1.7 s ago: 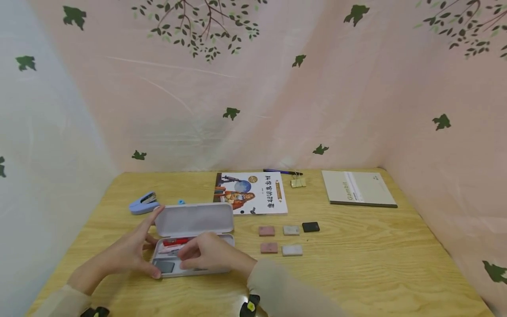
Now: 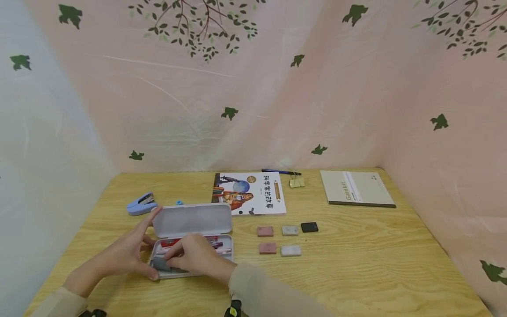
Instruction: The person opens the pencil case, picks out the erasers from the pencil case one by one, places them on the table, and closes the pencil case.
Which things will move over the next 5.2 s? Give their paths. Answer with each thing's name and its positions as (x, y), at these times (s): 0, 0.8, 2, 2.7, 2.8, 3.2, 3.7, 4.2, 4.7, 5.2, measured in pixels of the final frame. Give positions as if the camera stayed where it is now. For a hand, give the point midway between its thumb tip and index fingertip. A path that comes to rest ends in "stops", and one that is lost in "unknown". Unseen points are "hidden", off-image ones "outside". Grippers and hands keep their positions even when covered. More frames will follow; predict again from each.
dark gray eraser: (162, 263) (206, 249) (315, 251) (316, 247) stops
left hand: (162, 238) (162, 238) (162, 239) (162, 239) (162, 239) (158, 238) (158, 242) (157, 243) (148, 246) (152, 257)
right hand: (167, 262) (215, 246) (322, 246) (317, 236) (312, 234) (271, 215) (234, 209) (227, 222) (227, 241) (226, 248)

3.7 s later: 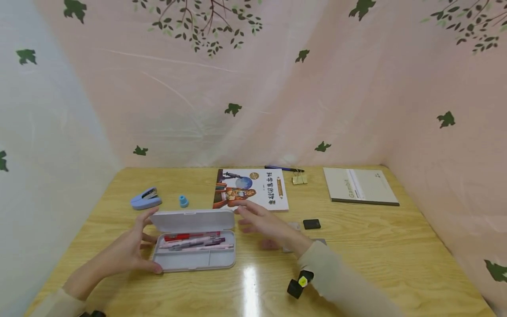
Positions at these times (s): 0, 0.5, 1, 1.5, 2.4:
left hand: (161, 236) (160, 237) (151, 241) (155, 251) (150, 244)
right hand: (236, 205) (230, 218) (229, 237) (228, 243) (240, 243)

